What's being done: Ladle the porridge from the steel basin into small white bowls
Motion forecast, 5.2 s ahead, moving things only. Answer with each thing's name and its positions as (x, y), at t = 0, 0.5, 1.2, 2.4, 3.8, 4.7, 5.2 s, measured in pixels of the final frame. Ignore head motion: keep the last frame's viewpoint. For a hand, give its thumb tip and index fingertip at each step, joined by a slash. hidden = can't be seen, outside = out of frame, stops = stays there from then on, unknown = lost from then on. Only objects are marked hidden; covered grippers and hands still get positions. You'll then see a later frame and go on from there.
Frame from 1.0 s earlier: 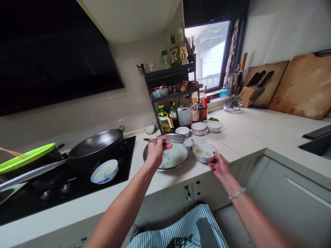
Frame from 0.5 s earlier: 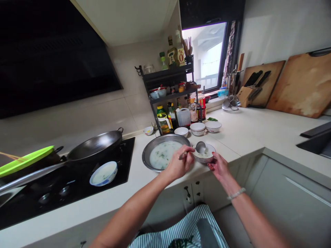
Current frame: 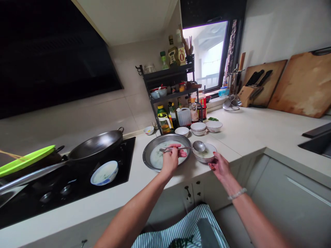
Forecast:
metal ladle: (184, 148) (155, 152) (153, 154) (156, 148) (188, 146) (164, 144) (166, 150)
left hand: (177, 146)/(180, 146) (149, 150)/(151, 149) (145, 151)/(147, 151) (148, 146)/(150, 145) (183, 143)/(186, 143) (156, 144)/(158, 142) (162, 149)/(164, 148)

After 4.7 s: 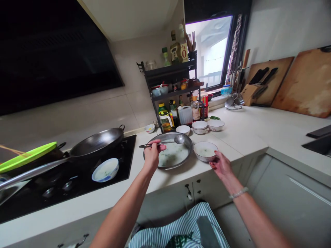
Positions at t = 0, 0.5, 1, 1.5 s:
left hand: (156, 142)/(159, 141) (163, 148)/(165, 146) (155, 145)/(157, 144) (153, 143)/(156, 142)

